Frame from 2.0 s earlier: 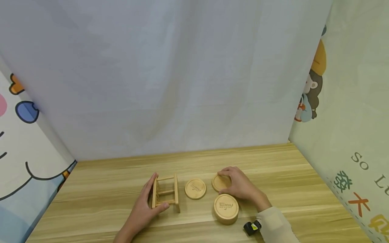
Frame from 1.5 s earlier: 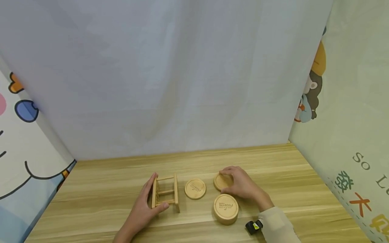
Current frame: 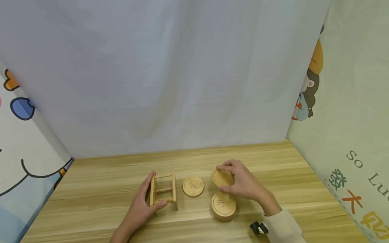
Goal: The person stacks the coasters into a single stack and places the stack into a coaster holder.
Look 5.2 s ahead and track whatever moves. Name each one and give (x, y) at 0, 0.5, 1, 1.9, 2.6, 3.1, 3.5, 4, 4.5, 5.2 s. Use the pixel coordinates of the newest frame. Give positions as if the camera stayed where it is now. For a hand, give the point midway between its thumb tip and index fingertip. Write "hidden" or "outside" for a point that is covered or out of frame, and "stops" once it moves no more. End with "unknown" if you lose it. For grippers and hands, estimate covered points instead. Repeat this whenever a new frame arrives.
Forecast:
round wooden coaster: (222, 178) (224, 182) (224, 184) (225, 187) (224, 191) (224, 193) (223, 195) (223, 199) stops
right hand: (215, 174) (216, 178) (215, 180) (215, 183) (214, 188) (214, 191) (214, 193) (213, 197) (213, 200) (214, 201)

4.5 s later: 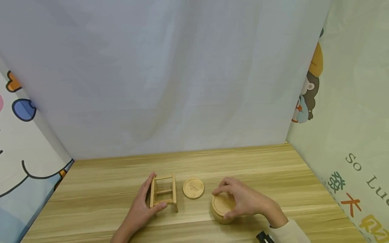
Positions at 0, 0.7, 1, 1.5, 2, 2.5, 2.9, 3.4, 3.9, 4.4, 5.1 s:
right hand: (214, 202) (215, 204) (215, 203) (211, 197) (206, 189) (198, 187) (194, 184) (189, 183) (185, 185) (184, 185) (182, 183)

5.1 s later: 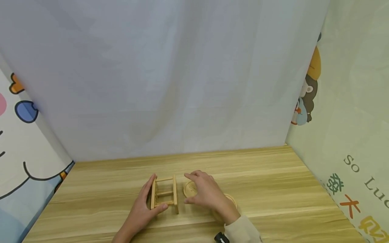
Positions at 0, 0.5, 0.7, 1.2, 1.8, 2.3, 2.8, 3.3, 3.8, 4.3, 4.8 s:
right hand: (183, 184) (185, 183) (186, 184) (186, 185) (185, 187) (186, 188) (189, 192) (189, 192) (189, 191) stops

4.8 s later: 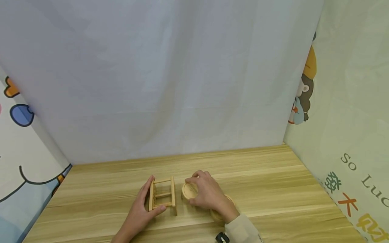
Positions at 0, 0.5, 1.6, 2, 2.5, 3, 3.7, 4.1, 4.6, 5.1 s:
round wooden coaster: (191, 190) (191, 188) (195, 192) (198, 194) (201, 195) (207, 195) (211, 196) (214, 196) (217, 197) (221, 196)
right hand: (185, 187) (186, 184) (188, 189) (192, 190) (195, 191) (200, 189) (204, 191) (206, 191) (209, 191) (212, 190)

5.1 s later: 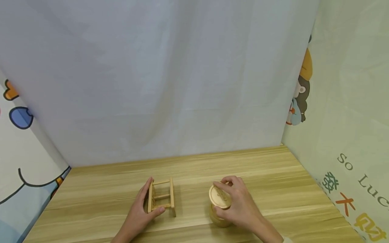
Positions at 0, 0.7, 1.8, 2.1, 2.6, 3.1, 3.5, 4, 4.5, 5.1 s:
round wooden coaster: (220, 196) (221, 202) stops
right hand: (211, 191) (212, 195) (211, 200) (211, 200) (211, 201) (210, 201) (210, 202) (214, 206) (218, 207) (218, 208)

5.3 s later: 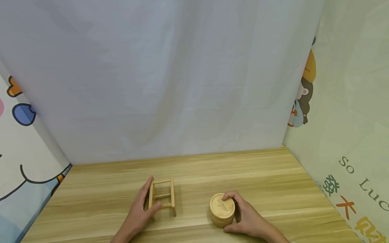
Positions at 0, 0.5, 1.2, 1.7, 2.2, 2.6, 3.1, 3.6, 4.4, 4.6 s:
left hand: (157, 183) (154, 177) (174, 182) (194, 194) (205, 193) (205, 192) (209, 193) stops

